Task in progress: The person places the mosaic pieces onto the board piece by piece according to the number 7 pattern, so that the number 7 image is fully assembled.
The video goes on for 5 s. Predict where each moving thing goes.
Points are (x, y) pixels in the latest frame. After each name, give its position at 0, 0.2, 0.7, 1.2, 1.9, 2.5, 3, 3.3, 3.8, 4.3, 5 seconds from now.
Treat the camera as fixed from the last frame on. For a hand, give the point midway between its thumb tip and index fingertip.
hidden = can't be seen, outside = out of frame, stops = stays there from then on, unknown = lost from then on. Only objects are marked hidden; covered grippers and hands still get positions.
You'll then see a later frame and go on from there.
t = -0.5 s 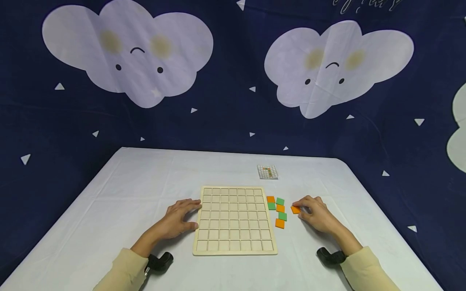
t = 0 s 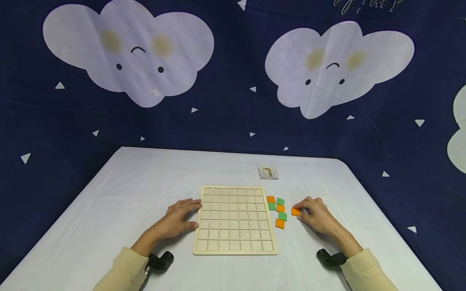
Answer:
orange square mosaic tile: (296, 212) (296, 212) (296, 212) (295, 212) (286, 208) (273, 206) (258, 204) (249, 203) (237, 202) (230, 198) (225, 196)
right hand: (298, 212) (298, 213) (297, 213) (297, 212) (288, 208) (273, 206) (259, 204) (250, 203) (238, 201) (231, 198) (226, 196)

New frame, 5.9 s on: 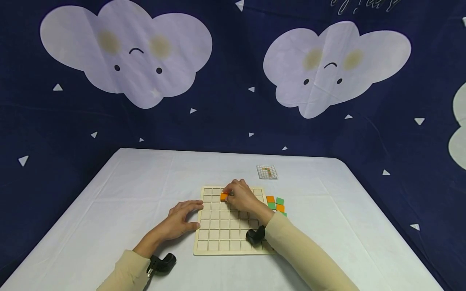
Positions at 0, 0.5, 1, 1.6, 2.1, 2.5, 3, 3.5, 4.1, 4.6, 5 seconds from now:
right hand: (224, 197) (225, 198) (225, 199) (226, 198) (229, 198) (237, 199) (247, 202) (258, 203) (273, 209) (283, 213) (286, 214)

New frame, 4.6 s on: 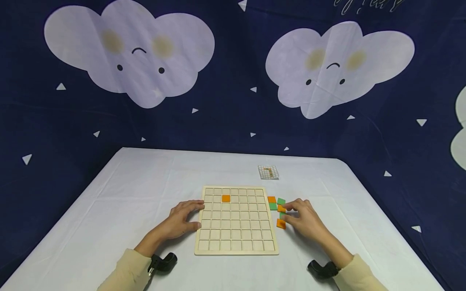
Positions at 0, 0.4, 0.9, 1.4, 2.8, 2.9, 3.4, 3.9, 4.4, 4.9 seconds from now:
green square mosaic tile: (282, 216) (282, 216) (282, 216) (283, 217) (281, 213) (279, 212) (269, 207) (256, 202) (244, 198) (239, 197)
right hand: (284, 213) (288, 215) (290, 217) (288, 217) (285, 215) (284, 214) (272, 208) (259, 203) (247, 199) (242, 198)

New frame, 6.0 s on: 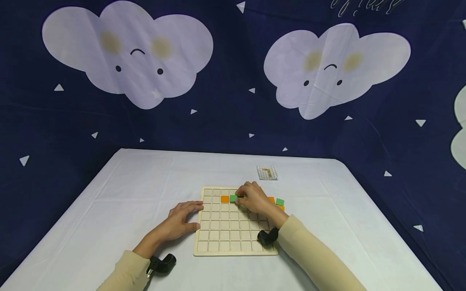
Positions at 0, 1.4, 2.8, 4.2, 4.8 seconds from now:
right hand: (236, 199) (236, 200) (251, 201) (274, 214) (279, 218)

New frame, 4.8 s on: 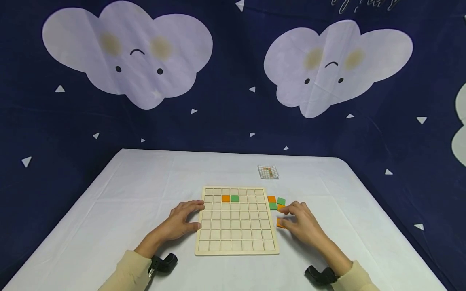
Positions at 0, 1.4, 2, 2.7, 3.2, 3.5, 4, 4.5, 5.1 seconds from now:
orange square mosaic tile: (280, 224) (280, 224) (280, 224) (280, 223) (281, 223) (280, 221) (278, 218) (272, 215) (263, 207)
right hand: (280, 218) (285, 225) (285, 225) (285, 225) (285, 225) (285, 223) (282, 221) (276, 216) (266, 208)

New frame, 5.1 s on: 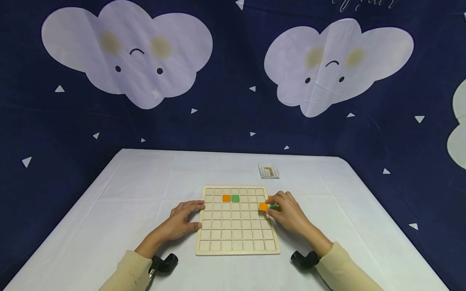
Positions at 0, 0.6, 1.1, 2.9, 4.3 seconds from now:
orange square mosaic tile: (264, 207) (257, 202) (252, 200) (244, 198) (244, 198)
right hand: (267, 208) (260, 203) (256, 201) (247, 198) (250, 197)

